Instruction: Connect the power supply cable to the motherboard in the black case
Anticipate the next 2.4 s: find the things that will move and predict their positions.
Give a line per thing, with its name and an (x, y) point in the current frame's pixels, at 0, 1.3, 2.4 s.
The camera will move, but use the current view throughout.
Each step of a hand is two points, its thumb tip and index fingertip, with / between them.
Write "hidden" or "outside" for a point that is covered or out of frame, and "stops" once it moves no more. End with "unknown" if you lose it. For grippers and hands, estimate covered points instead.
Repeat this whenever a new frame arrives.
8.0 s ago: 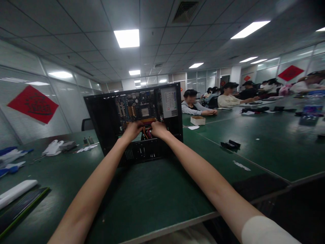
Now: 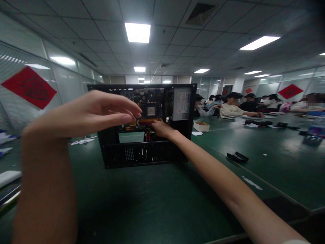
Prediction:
left hand: (129, 118)/(133, 114) (145, 130)/(147, 132) (146, 129)/(148, 131)

